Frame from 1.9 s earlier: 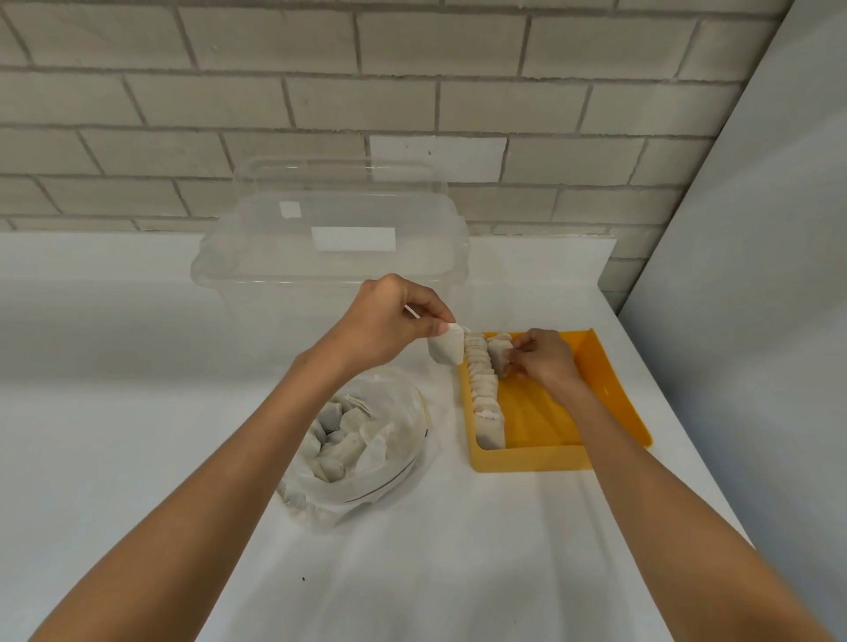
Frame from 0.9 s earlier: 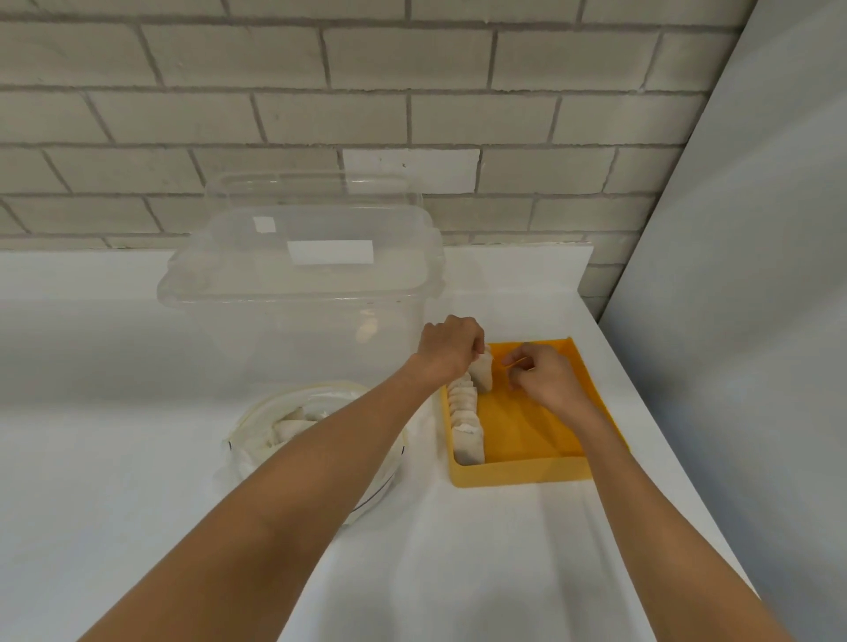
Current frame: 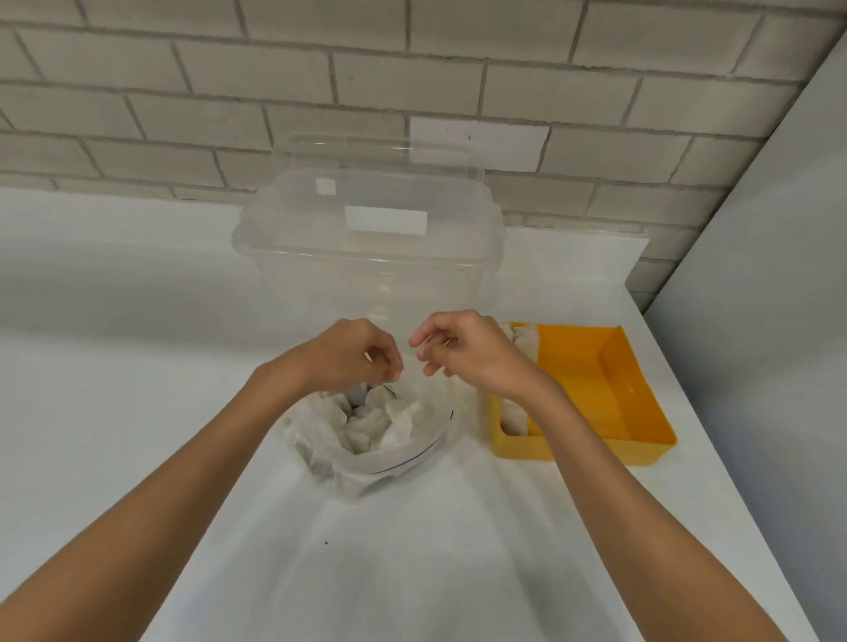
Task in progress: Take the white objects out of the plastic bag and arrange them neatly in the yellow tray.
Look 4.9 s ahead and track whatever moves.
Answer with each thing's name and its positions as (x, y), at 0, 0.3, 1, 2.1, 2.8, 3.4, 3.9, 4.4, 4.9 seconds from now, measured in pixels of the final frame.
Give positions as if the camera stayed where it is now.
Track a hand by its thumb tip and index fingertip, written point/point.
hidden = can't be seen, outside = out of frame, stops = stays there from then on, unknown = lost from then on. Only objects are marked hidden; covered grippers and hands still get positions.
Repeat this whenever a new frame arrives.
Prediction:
white sachet: hidden hidden (377, 347) (375, 331) (481, 335) (495, 347) (550, 360) (530, 368) (533, 368)
white sachet: hidden hidden hidden (399, 355) (552, 357) (533, 359) (533, 367) hidden hidden
left hand: (393, 371)/(403, 374) (342, 379)/(350, 372) (372, 354)/(365, 333) (366, 315)/(366, 319) (474, 318)/(475, 322) (491, 330)/(491, 334) (543, 339)/(548, 342) (521, 340)/(524, 339) (524, 337)/(525, 323)
right hand: (429, 348)/(413, 349) (385, 385)/(365, 380) (376, 364)/(373, 360) (414, 358)/(406, 338) (559, 332)/(551, 336) (539, 343)/(536, 339) (579, 338)/(567, 327) (570, 350)/(558, 344) (566, 341)/(553, 336)

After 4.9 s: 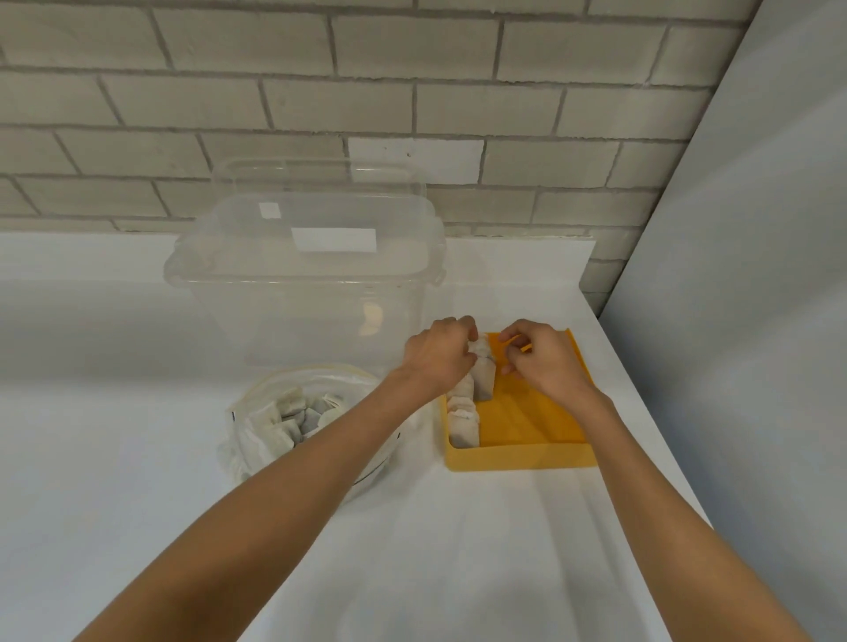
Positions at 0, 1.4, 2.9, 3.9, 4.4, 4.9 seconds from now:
white sachet: hidden hidden (239, 398) (308, 349) (393, 351) (423, 357)
white sachet: hidden hidden (295, 420) (355, 332) (487, 373) (483, 383)
left hand: (472, 347)/(472, 333) (268, 450)/(266, 378) (235, 379)/(239, 391) (304, 321)/(314, 320) (392, 327)/(401, 327) (418, 335)/(429, 335)
right hand: (514, 348)/(501, 344) (336, 449)/(312, 377) (312, 405)/(292, 405) (363, 344)/(358, 338) (505, 378)/(502, 373) (494, 399)/(496, 385)

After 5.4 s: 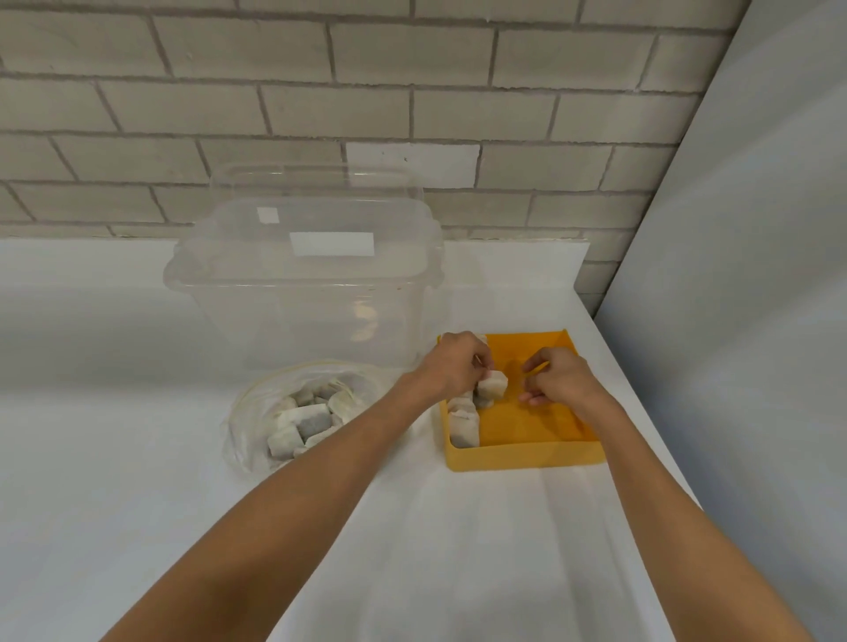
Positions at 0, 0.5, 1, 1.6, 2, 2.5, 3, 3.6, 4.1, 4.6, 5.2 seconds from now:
white sachet: hidden hidden hidden hidden hidden (283, 405) (296, 376) (335, 349) (396, 346) (411, 353) (437, 367)
white sachet: hidden hidden hidden hidden hidden (298, 400) (306, 384) (340, 367) (440, 339) (489, 400) (483, 402)
left hand: (482, 371)/(489, 372) (484, 368)/(489, 369) (471, 359)/(479, 353) (322, 414)/(327, 419) (301, 457)/(310, 450) (279, 389)/(288, 386) (295, 371)/(297, 365) (336, 369)/(339, 357) (395, 354)/(394, 346) (408, 356)/(407, 349) (431, 370)/(430, 366)
right hand: (530, 387)/(525, 372) (518, 390)/(513, 380) (505, 407)/(501, 389) (353, 390)/(349, 393) (306, 455)/(324, 446) (314, 396)/(320, 391) (311, 386)/(321, 372) (359, 352)/(361, 343) (460, 326)/(458, 322) (504, 390)/(502, 390) (503, 387)/(505, 387)

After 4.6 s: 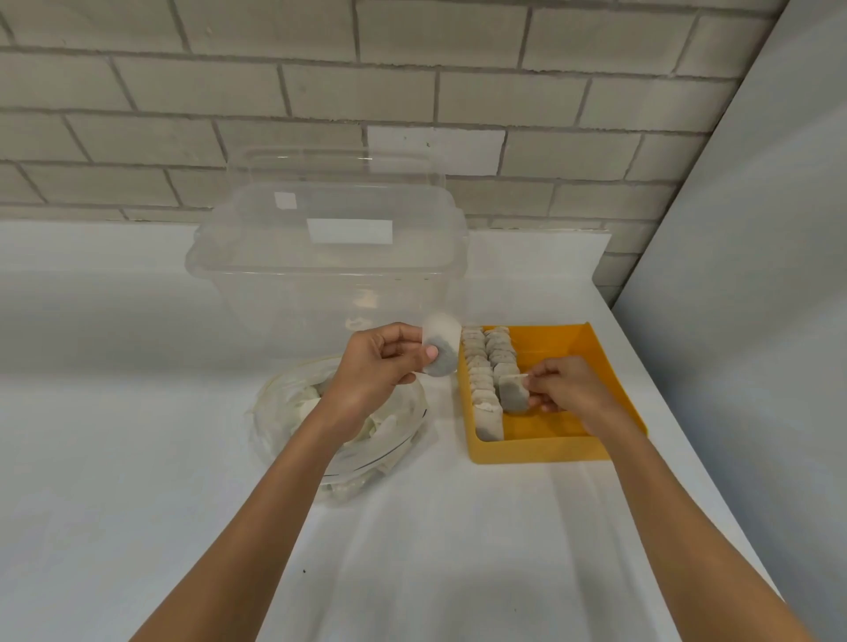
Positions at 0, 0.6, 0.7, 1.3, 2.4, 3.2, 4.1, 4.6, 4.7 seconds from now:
white sachet: (441, 345) (466, 360) (475, 360) (522, 359) (508, 403) stops
white sachet: hidden hidden hidden hidden hidden (335, 409) (330, 376) (266, 385) (265, 385)
left hand: (436, 348)/(436, 342) (459, 363)/(458, 359) (468, 367)/(468, 354) (524, 353)/(520, 339) (494, 357)/(494, 343) (336, 413)/(327, 392) (328, 355)/(329, 356) (277, 359)/(274, 360) (275, 359)/(273, 364)
right hand: (527, 383)/(524, 383) (526, 380)/(527, 380) (522, 365)/(520, 367) (524, 358)/(520, 360) (538, 383)/(532, 382) (375, 394)/(361, 395) (341, 375)/(339, 384) (315, 434)/(315, 433) (325, 409)/(324, 409)

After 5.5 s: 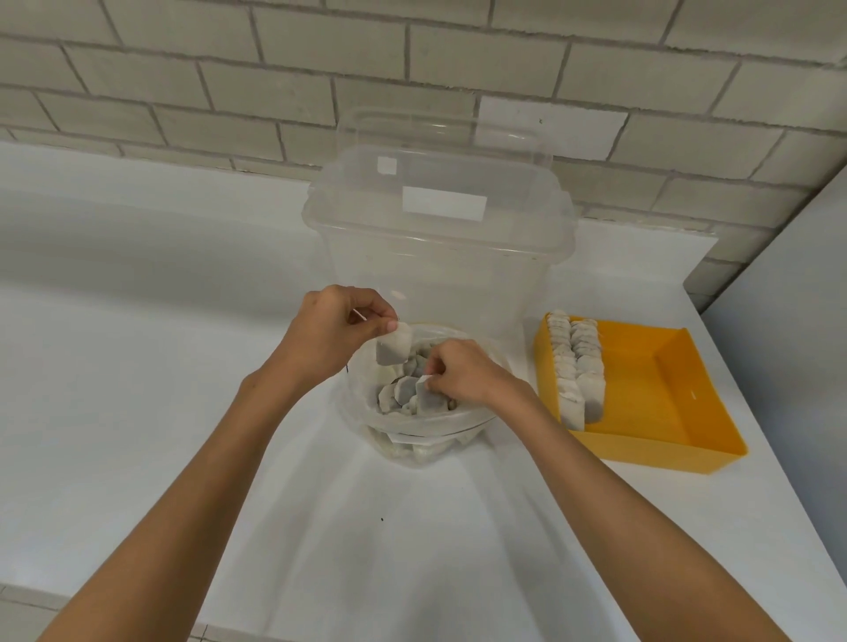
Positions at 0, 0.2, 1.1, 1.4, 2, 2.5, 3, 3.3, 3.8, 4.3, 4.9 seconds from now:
white sachet: (393, 344) (405, 336) (561, 329) (570, 339) (620, 405) (599, 410) stops
white sachet: (430, 393) (433, 380) (611, 401) (598, 401) hidden hidden hidden hidden hidden hidden hidden
white sachet: hidden hidden hidden hidden hidden hidden hidden hidden hidden (388, 370) (418, 319)
white sachet: hidden hidden hidden hidden hidden hidden hidden hidden hidden (410, 379) (436, 343)
left hand: (396, 322)/(396, 325) (409, 312)/(409, 315) (568, 307)/(572, 308) (576, 318)/(580, 320) (614, 376)/(619, 383) (601, 374)/(600, 378) (577, 367)/(575, 361) (439, 356)/(443, 368) (386, 367)/(400, 368) (376, 345)/(391, 345) (413, 306)/(418, 312)
right hand: (436, 381)/(435, 385) (439, 364)/(437, 363) (619, 381)/(614, 384) (619, 375)/(600, 381) (651, 373)/(637, 368) (657, 378)/(645, 374) (620, 340)/(604, 340) (488, 346)/(468, 350) (426, 380)/(407, 374) (417, 366)/(417, 365) (443, 326)/(444, 327)

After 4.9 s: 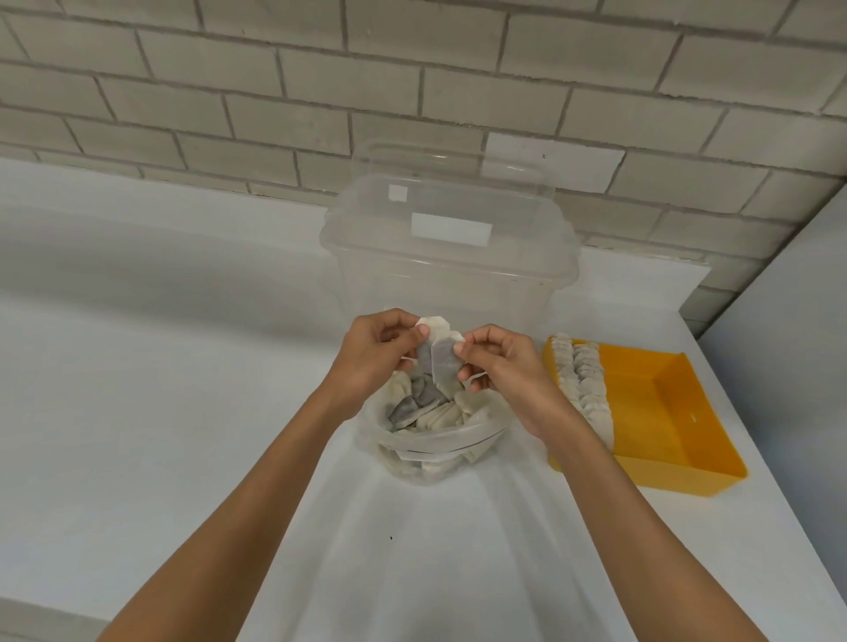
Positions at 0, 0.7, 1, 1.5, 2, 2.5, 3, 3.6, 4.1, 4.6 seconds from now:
white sachet: (431, 339) (543, 344) (568, 361) (581, 385) (617, 431) (609, 434) stops
white sachet: (447, 363) (611, 368) (619, 435) (603, 436) hidden hidden hidden hidden hidden hidden
white sachet: hidden hidden hidden hidden hidden hidden hidden hidden (416, 405) (399, 356)
left hand: (426, 326)/(431, 333) (542, 323)/(545, 321) (562, 339)/(564, 342) (571, 359)/(573, 362) (602, 402)/(610, 410) (597, 415)/(600, 416) (607, 408)/(602, 389) (422, 416)/(426, 406) (402, 406)/(413, 405) (398, 365)/(398, 367)
right hand: (454, 346)/(455, 347) (625, 357)/(624, 355) (632, 432)/(631, 427) (609, 434)/(614, 432) (653, 416)/(648, 417) (654, 418)/(651, 419) (644, 408)/(639, 410) (456, 404)/(430, 400) (444, 414)/(432, 404) (459, 368)/(453, 369)

